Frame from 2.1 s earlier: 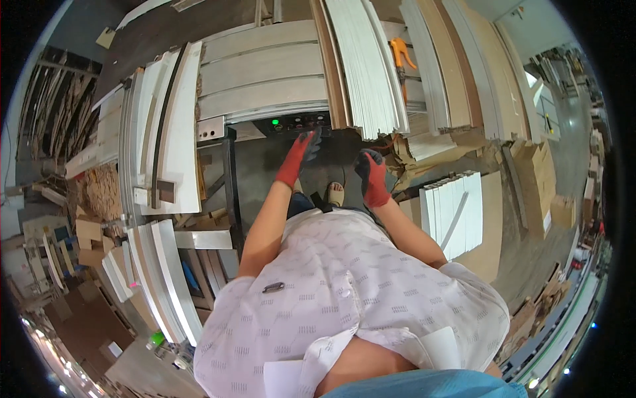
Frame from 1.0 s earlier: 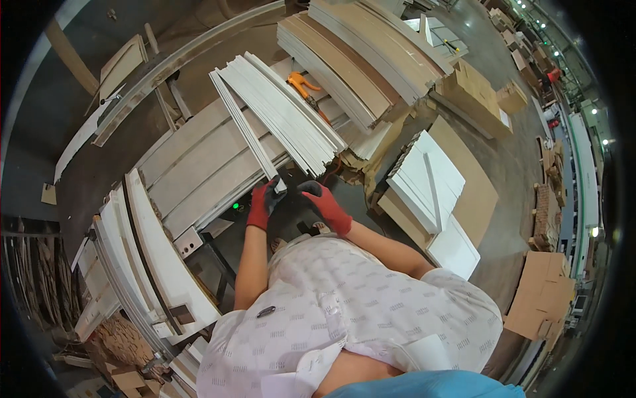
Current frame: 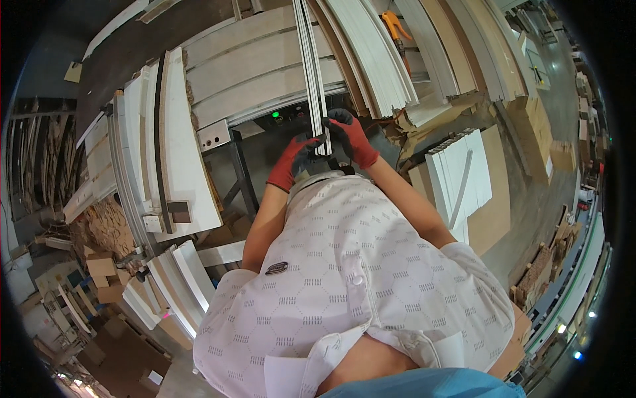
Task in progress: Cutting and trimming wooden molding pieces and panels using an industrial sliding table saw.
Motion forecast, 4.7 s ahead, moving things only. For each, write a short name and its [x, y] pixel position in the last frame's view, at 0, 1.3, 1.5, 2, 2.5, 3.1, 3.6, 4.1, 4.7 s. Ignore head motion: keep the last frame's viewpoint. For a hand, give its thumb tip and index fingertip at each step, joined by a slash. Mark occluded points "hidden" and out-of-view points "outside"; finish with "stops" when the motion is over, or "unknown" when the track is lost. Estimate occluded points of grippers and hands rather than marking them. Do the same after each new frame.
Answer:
bundle of white molding strips: [312, 70] [305, 73] [296, 67] [299, 83] [98, 117] [96, 89] [157, 124] [158, 126] [168, 134]
single white molding strip: hidden [329, 58] [326, 46] [336, 45] hidden hidden hidden hidden hidden
left hand: [314, 139]/[320, 135] [307, 139]/[314, 132] [302, 132]/[313, 130] [322, 177]/[301, 164] [205, 160]/[169, 168] [165, 139]/[142, 156] [160, 152]/[137, 153] [163, 160]/[150, 154] [165, 166]/[149, 155]
right hand: [330, 121]/[328, 115] [342, 103]/[351, 97] [336, 94]/[348, 83] [300, 56]/[289, 57] [113, 185]/[98, 182] [96, 108]/[81, 102] [159, 70]/[160, 71] [160, 61]/[168, 53] [168, 57]/[176, 50]

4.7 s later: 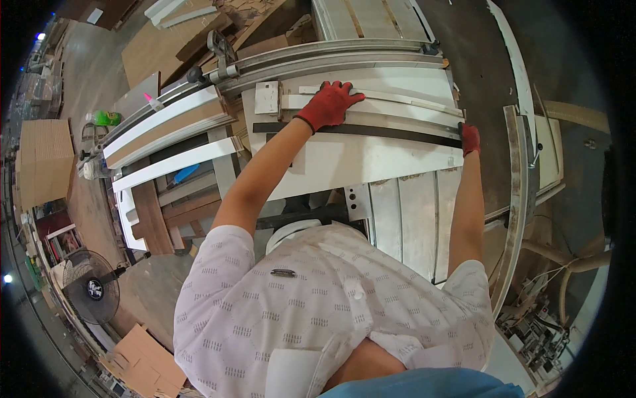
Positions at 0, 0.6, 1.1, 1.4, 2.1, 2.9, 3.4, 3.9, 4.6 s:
bundle of white molding strips: [376, 109] [371, 108] [369, 109] [365, 102] [382, 111] [378, 106] [382, 108] [381, 108] [375, 103]
sliding saw table with white jig and fence: [358, 134] [358, 134] [358, 134] [358, 134] [374, 135] [370, 129] [373, 131] [373, 130] [350, 129]
left hand: [341, 116]/[359, 96] [349, 114]/[366, 96] [390, 122]/[405, 102] [397, 119]/[411, 103] [350, 116]/[365, 102] [341, 114]/[345, 85] [343, 113]/[346, 85] [343, 113]/[346, 85] [359, 112]/[354, 86]
right hand: [459, 122]/[462, 129] [457, 120]/[459, 127] [455, 121]/[457, 126] [417, 121]/[417, 93] [400, 125]/[406, 95] [395, 120]/[406, 99] [396, 119]/[407, 98] [395, 118]/[405, 96] [399, 115]/[412, 91]

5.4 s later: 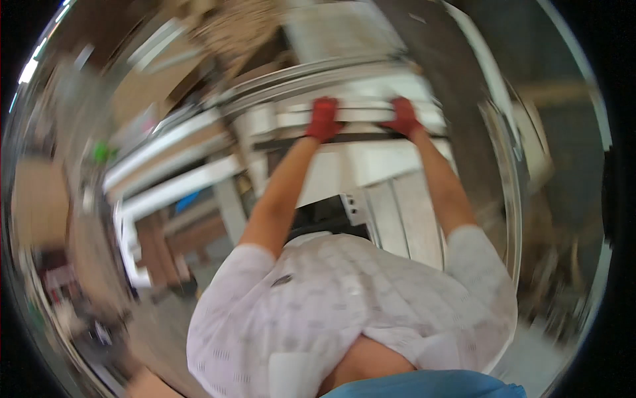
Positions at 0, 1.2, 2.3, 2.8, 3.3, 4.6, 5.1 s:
bundle of white molding strips: [358, 116] [377, 113] [159, 190] [165, 190] [196, 191] stops
bundle of brown-backed molding strips: hidden hidden hidden hidden hidden [423, 274] [409, 285]
left hand: [347, 124]/[339, 106] [345, 116]/[345, 121] [140, 198]/[134, 215] [125, 209]/[126, 205] [136, 207]/[130, 205] [378, 285]/[373, 284] [366, 277]/[368, 278]
right hand: [380, 123]/[390, 101] [482, 134]/[477, 127] [258, 138]/[260, 132] [255, 143]/[255, 143] [236, 179]/[257, 160] [374, 307]/[371, 298] [349, 309]/[344, 305]

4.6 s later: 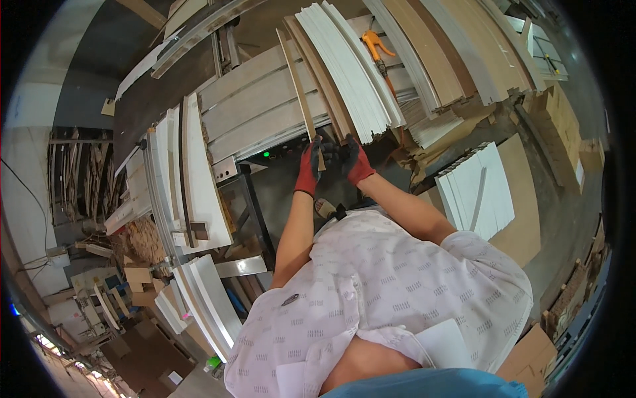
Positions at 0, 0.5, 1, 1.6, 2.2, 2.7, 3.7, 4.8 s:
bundle of brown-backed molding strips: [299, 88] [305, 104] [306, 108] [284, 115] [218, 108] [216, 106] [157, 147] [140, 132]
left hand: [313, 137]/[321, 139] [307, 150]/[317, 145] [319, 163]/[325, 159] [305, 195]/[302, 187] [275, 214]/[269, 202] [269, 213]/[258, 194] [222, 187]/[194, 178] [174, 180]/[153, 186]
right hand: [346, 137]/[329, 143] [328, 172]/[320, 178] [323, 182]/[325, 169] [288, 138]/[287, 133] [221, 156]/[226, 127] [215, 151]/[224, 125] [123, 175]/[122, 151] [137, 123]/[135, 124]

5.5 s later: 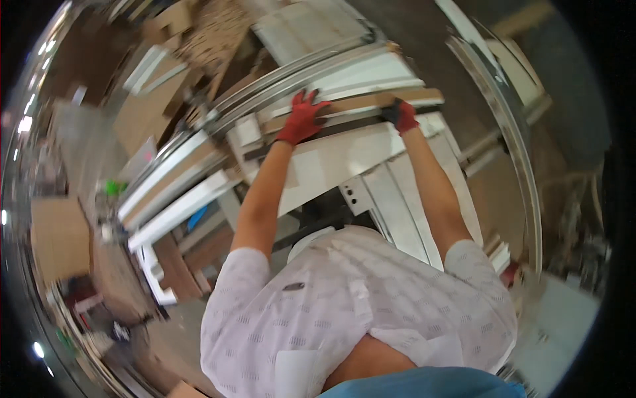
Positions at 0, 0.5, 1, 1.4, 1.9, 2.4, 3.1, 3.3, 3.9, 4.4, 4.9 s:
bundle of brown-backed molding strips: [353, 103] [341, 106] [337, 110] [343, 106] [349, 95] [349, 93] [341, 92] [338, 102] [337, 109] [328, 109] [332, 106]
sliding saw table with white jig and fence: [336, 129] [336, 129] [336, 129] [336, 129] [336, 129] [336, 129] [336, 129] [336, 129] [329, 130] [322, 134] [326, 130]
left hand: [320, 122]/[324, 102] [303, 130]/[307, 110] [315, 128]/[316, 106] [339, 116]/[345, 101] [320, 114]/[324, 95] [317, 114]/[324, 95] [317, 112]/[321, 95] [323, 119]/[330, 101] [324, 123]/[333, 103] [304, 129]/[296, 103] unknown
right hand: [380, 102]/[382, 101] [402, 89]/[408, 94] [417, 85]/[420, 85] [419, 96]/[421, 97] [398, 85]/[404, 88] [395, 86]/[403, 89] [394, 86]/[396, 87] [403, 97]/[406, 94] [355, 113]/[354, 90] stops

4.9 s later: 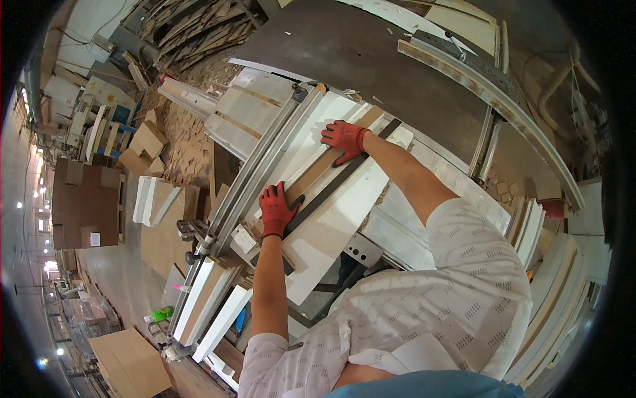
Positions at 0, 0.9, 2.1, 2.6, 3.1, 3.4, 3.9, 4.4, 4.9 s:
bundle of brown-backed molding strips: [314, 171] [313, 174] [314, 168] [312, 171] [312, 172] [308, 174] [330, 169] [361, 266] [432, 341]
right hand: [336, 163]/[327, 142] [336, 163]/[327, 141] [340, 157]/[330, 129] [340, 158]/[331, 130] [342, 146]/[345, 122] [373, 109]/[383, 105] [422, 112]/[418, 104] [390, 305]/[389, 285] [416, 370]/[434, 366]

